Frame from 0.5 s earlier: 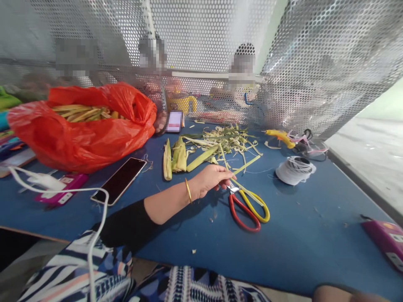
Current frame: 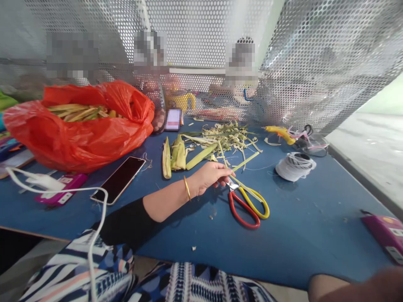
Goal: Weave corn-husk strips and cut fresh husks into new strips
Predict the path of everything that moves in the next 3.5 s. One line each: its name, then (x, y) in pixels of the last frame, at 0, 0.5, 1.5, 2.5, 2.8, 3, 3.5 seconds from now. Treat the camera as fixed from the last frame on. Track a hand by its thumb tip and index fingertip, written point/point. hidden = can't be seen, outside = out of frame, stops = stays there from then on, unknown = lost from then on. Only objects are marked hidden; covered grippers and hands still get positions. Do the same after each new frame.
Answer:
woven corn-husk strips: (228, 172) (222, 159) (225, 163) (230, 171) (232, 175) (233, 170) (229, 159)
left hand: (231, 172)/(234, 178) (217, 150)/(227, 160) (229, 158)/(229, 169) (235, 175)/(231, 183) (240, 182)/(233, 191) (239, 169)/(235, 176) (239, 160)/(235, 159)

